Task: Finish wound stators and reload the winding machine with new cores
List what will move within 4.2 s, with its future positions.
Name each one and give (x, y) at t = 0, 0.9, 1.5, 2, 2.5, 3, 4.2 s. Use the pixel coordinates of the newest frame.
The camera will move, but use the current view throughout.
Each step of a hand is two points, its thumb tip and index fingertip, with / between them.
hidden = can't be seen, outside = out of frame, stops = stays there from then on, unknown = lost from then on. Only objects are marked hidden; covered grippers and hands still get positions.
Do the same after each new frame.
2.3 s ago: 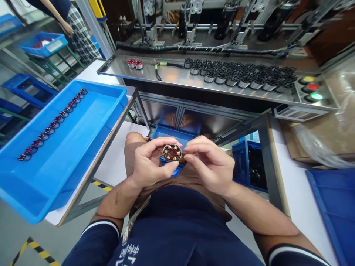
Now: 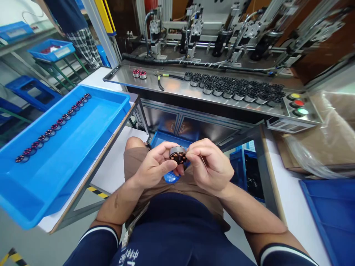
copper-wound stator: (178, 155) (180, 158) (182, 159) (180, 159) (182, 167) (182, 164) (195, 141)
left hand: (176, 163)/(180, 150) (178, 165)/(179, 156) (189, 173)/(181, 149) (183, 168)/(180, 151) (179, 162)/(186, 164) (182, 166)/(183, 158) (196, 155)/(187, 137)
right hand: (187, 153)/(187, 158) (188, 157)/(187, 162) (187, 150)/(188, 160) (185, 149)/(185, 160) (188, 165)/(189, 167) (188, 171)/(186, 160) (208, 138)/(206, 145)

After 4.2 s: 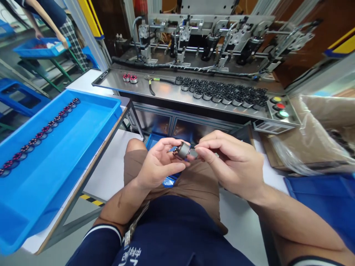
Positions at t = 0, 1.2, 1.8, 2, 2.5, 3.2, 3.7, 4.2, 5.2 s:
copper-wound stator: (184, 151) (158, 189) (138, 147) (139, 142) (180, 150) (171, 148) (165, 151) (151, 158) (135, 143)
green and black wire cutters: (154, 82) (154, 82) (154, 82) (154, 82) (154, 82) (154, 82) (154, 82) (154, 82) (165, 72)
left hand: (185, 166)/(177, 146) (159, 211)/(162, 174) (143, 160)/(136, 146) (141, 155)/(135, 142) (175, 163)/(168, 129) (174, 158)/(171, 139) (169, 158)/(170, 144) (154, 165)/(154, 151) (133, 139)/(134, 135)
right hand: (196, 148)/(195, 155) (169, 188)/(173, 204) (143, 152)/(149, 165) (138, 155)/(145, 164) (179, 156)/(174, 146) (180, 151)/(182, 157) (182, 146)/(187, 148) (165, 128)/(171, 128) (165, 65)/(163, 78)

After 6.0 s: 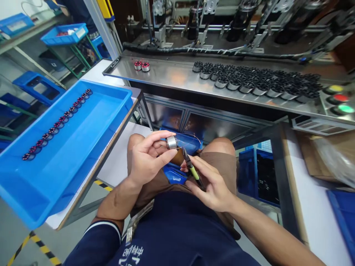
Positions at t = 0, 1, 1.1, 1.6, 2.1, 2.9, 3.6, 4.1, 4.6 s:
copper-wound stator: (171, 143) (167, 147) (167, 147) (170, 150) (171, 150) (168, 147) stops
green and black wire cutters: (191, 167) (185, 168) (186, 168) (188, 166) (189, 153) (194, 172) (192, 171) (193, 170) (198, 159)
left hand: (176, 153)/(172, 134) (167, 150)/(168, 139) (168, 150)/(169, 140) (169, 154)/(171, 143) (171, 158)/(172, 146) (169, 155)/(164, 139) (167, 157)/(161, 140) (166, 158)/(163, 141) (166, 155)/(167, 142)
right hand: (185, 179)/(184, 154) (186, 177)/(176, 154) (186, 177)/(176, 154) (188, 174)/(178, 151) (188, 166)/(182, 145) (201, 192)/(183, 160) (199, 192)/(181, 160) (195, 190)/(179, 161) (196, 174)/(186, 151)

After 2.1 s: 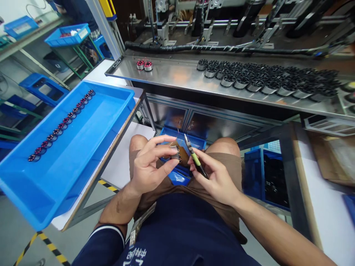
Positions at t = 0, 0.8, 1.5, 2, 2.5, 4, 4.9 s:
copper-wound stator: (175, 154) (173, 150) (172, 151) (174, 154) (172, 151) hidden (18, 168)
green and black wire cutters: (194, 156) (200, 176) (196, 176) (198, 174) (203, 162) hidden hidden
left hand: (176, 162)/(176, 149) (173, 158)/(168, 143) (171, 160)/(165, 144) (170, 161)/(167, 145) (170, 157)/(172, 145) unknown
right hand: (193, 169)/(186, 147) (208, 198)/(189, 164) (205, 197)/(186, 164) (201, 195)/(184, 165) (202, 179)/(191, 153) unknown

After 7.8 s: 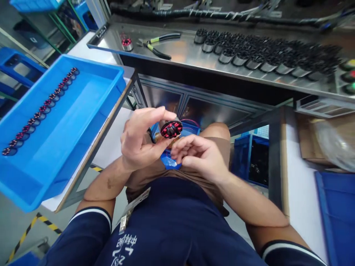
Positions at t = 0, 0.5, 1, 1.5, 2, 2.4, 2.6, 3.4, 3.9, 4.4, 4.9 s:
red-wound stator: (171, 129) (174, 127) (177, 126) (178, 130) (177, 133) (181, 138) (179, 136) (194, 144) (192, 144) (180, 137) (184, 140)
right hand: (185, 157)/(182, 146) (179, 151)/(178, 150) (187, 125)/(193, 140) (200, 142)/(205, 130) (194, 130)/(197, 141) (192, 135)/(194, 139) (197, 129)/(194, 137) (190, 136)/(192, 142) (186, 138)/(188, 141) (190, 131)/(192, 139) (194, 132)/(198, 144)

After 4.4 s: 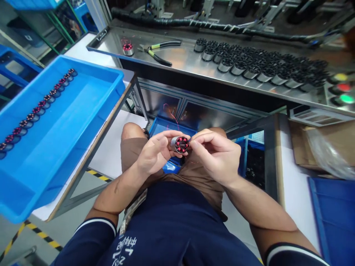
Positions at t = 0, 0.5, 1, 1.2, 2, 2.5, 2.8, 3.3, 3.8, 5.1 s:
red-wound stator: (180, 145) (186, 148) (176, 136) (174, 137) (176, 145) (177, 146) (180, 147) (188, 156) (192, 151) (189, 135)
left hand: (170, 138)/(182, 134) (189, 159)/(186, 138) (186, 147)/(178, 126) (183, 148)/(176, 126) (185, 153)/(183, 132) (183, 151)/(184, 132) (187, 155)/(187, 134) (199, 170)/(199, 150) (206, 168)/(199, 138) (179, 142)/(186, 129)
right hand: (190, 140)/(193, 148) (195, 141)/(198, 153) (188, 154)/(192, 142) (188, 143)/(189, 152) (192, 147)/(192, 149) (190, 148)/(191, 155) (188, 156)/(193, 149) (196, 178)/(188, 170) (202, 157)/(199, 160) (202, 134)/(201, 143)

